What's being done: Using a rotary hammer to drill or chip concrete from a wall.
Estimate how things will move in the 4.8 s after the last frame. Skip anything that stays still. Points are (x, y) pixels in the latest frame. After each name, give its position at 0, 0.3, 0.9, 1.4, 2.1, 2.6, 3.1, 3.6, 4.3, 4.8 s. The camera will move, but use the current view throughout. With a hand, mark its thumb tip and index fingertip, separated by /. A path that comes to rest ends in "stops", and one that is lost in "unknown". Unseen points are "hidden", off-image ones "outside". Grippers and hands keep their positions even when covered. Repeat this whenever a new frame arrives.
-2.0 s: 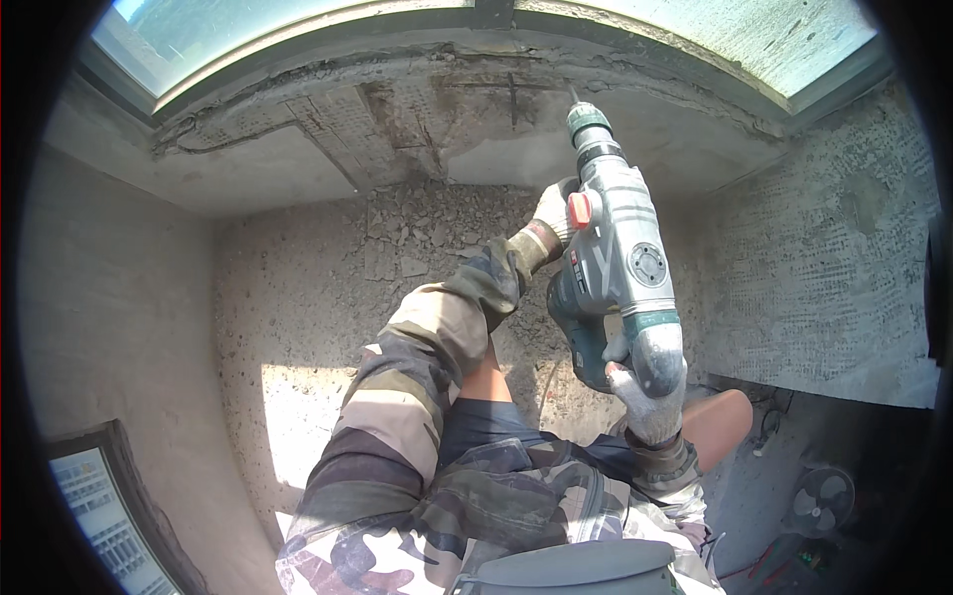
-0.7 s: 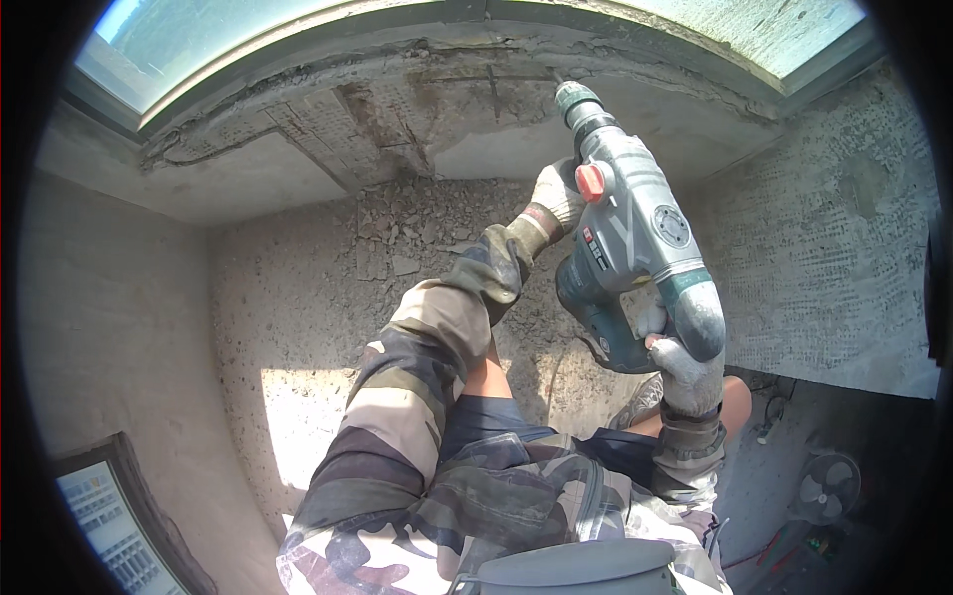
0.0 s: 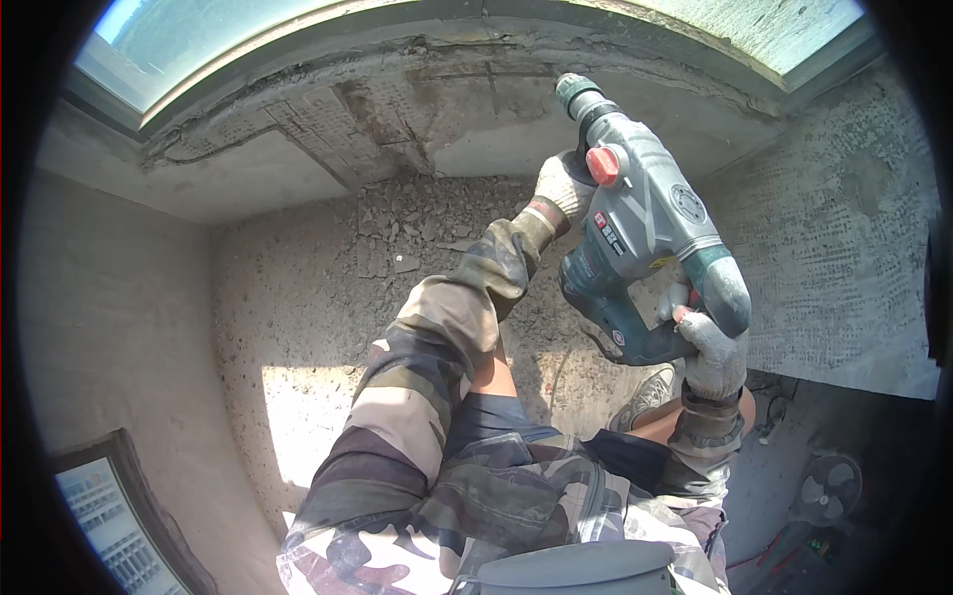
gray and teal rotary hammer: (643, 213) (639, 213) (623, 243) (606, 232) (587, 221) (578, 250) (566, 232) (583, 222) (595, 222) (612, 207)
left hand: (609, 180)/(598, 165) (607, 169)/(586, 169) (562, 159)/(585, 157) (552, 153)/(574, 154) (528, 148)/(559, 152) (536, 167)/(553, 165) (543, 170)/(541, 155) (526, 154)/(546, 149) (534, 157)/(565, 164) (556, 156)/(580, 158)
right hand: (690, 312)/(690, 274) (693, 297)/(689, 265) (639, 355)/(644, 330) (612, 352)/(623, 326) (602, 332)/(612, 301) (576, 364)/(585, 328) (557, 335)/(564, 308) (593, 325)/(598, 300) (600, 347)/(612, 305) (614, 331)/(624, 301)

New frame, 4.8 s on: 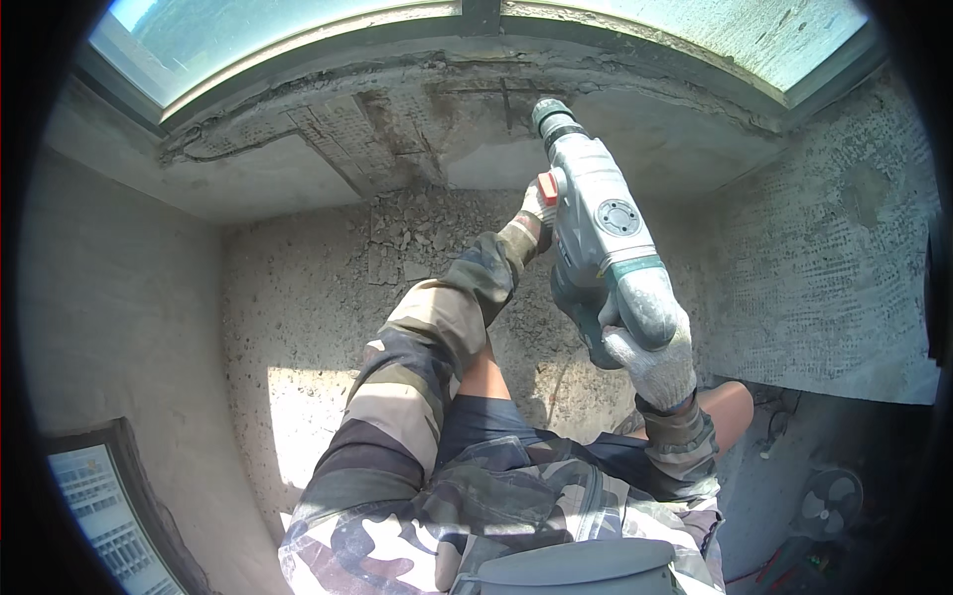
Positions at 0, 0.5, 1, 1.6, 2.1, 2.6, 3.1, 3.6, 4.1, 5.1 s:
gray and teal rotary hammer: (599, 220) (606, 195) (615, 194) (623, 215) (613, 220) (553, 248) (551, 244) (615, 212) (622, 171) (607, 159)
left hand: (545, 172)/(568, 174) (572, 166)/(571, 162) (590, 176)/(593, 170) (589, 173)/(594, 169) (587, 186)/(586, 181) unknown
right hand: (602, 339)/(611, 311) (627, 280)/(631, 261) (652, 286)/(649, 263) (641, 331)/(643, 311) (634, 332)/(634, 313) (543, 349)/(556, 324) (542, 352)/(553, 328) (619, 316)/(622, 292) (661, 225)/(654, 197) (661, 180)/(651, 165)

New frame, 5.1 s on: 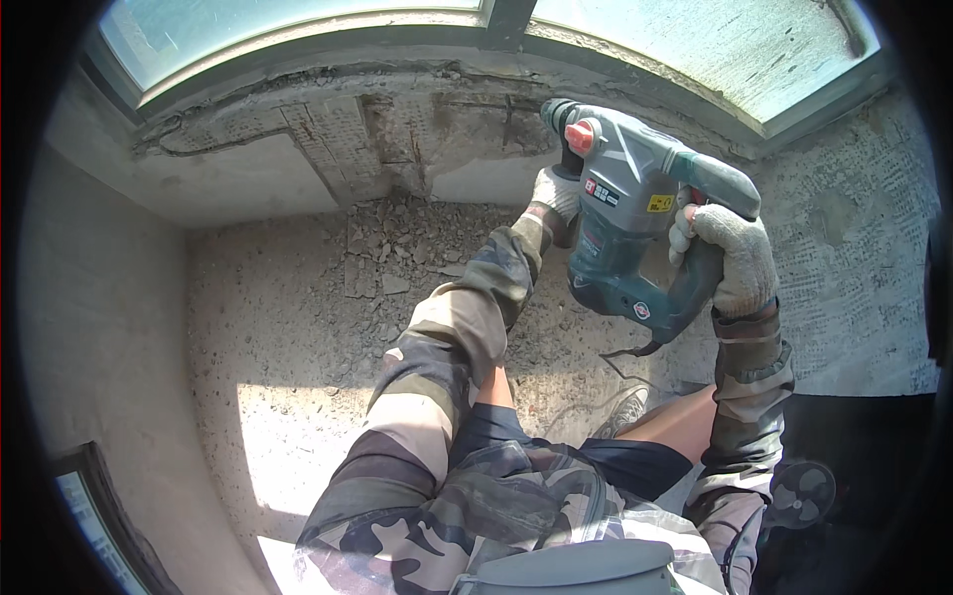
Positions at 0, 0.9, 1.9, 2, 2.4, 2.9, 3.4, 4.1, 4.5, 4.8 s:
gray and teal rotary hammer: (628, 190) (652, 231) (611, 229) (601, 228) (617, 224) (625, 269) (583, 255) (601, 251) (608, 246) (596, 260)
left hand: (598, 186)/(590, 186) (620, 211)/(607, 209) (580, 197)/(580, 192) (574, 196)/(575, 191) (586, 193)/(589, 186) (604, 235)/(603, 224) (559, 203)/(562, 202) (578, 221)/(561, 209) (577, 221)/(561, 214) (573, 226)/(569, 220)
right hand: (699, 221)/(687, 206) (709, 305)/(698, 280) (629, 321)/(628, 298) (626, 321)/(626, 296) (640, 308)/(644, 286) (650, 377)/(651, 342) (577, 346)/(584, 332) (620, 339)/(623, 310) (642, 331)/(645, 302) (610, 351)/(617, 324)

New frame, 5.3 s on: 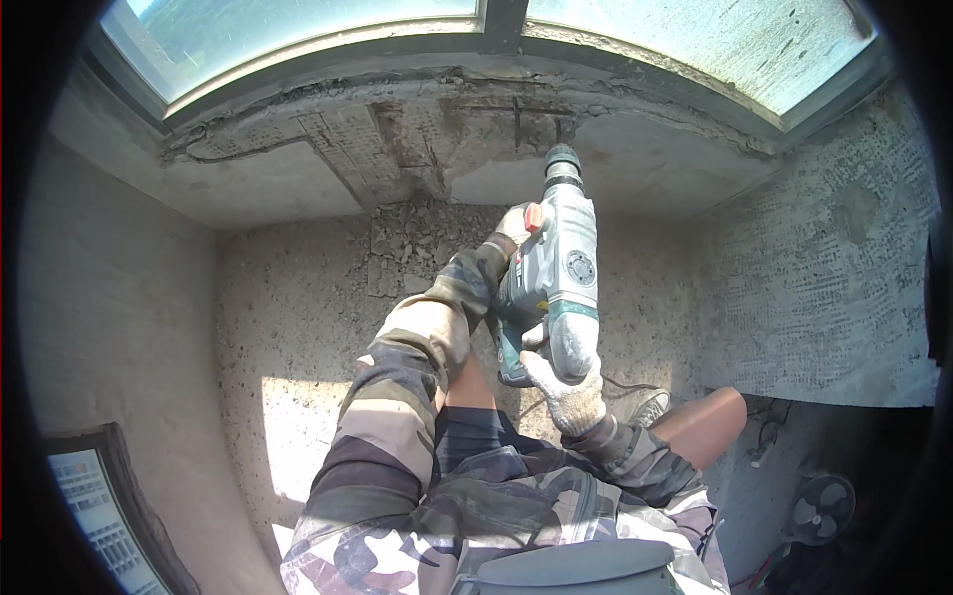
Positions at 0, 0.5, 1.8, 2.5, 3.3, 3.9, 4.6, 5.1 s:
gray and teal rotary hammer: (560, 265) (526, 253) (602, 207) (616, 239) (614, 259) (608, 264) (602, 262) (615, 250)
left hand: (539, 212)/(548, 213) (517, 212)/(515, 208) (568, 179)/(571, 186) (585, 200)/(589, 209) (574, 227)/(562, 227) (560, 228)/(545, 231) (546, 232)/(536, 229) (582, 223)/(572, 214)
right hand: (524, 358)/(537, 336) (490, 355)/(498, 338) (628, 266)/(619, 243) (648, 325)/(640, 286) (660, 318)/(656, 298) (659, 318)/(649, 300) (656, 311)/(644, 297) (657, 333)/(653, 302)

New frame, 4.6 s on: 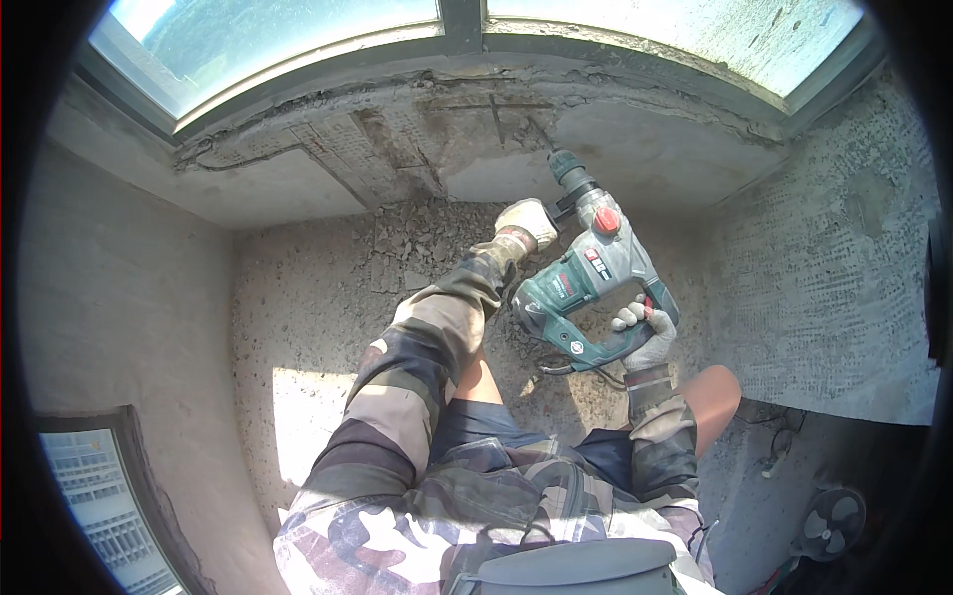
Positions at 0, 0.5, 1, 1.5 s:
gray and teal rotary hammer: (603, 262) (608, 249) (593, 209) (600, 210)
left hand: (549, 231)/(541, 228) (581, 222)/(575, 213) (575, 180)/(589, 189) (580, 181)/(595, 187)
right hand: (654, 315)/(643, 299) (636, 334)/(637, 301) (596, 268)/(601, 257) (614, 258)/(609, 247)

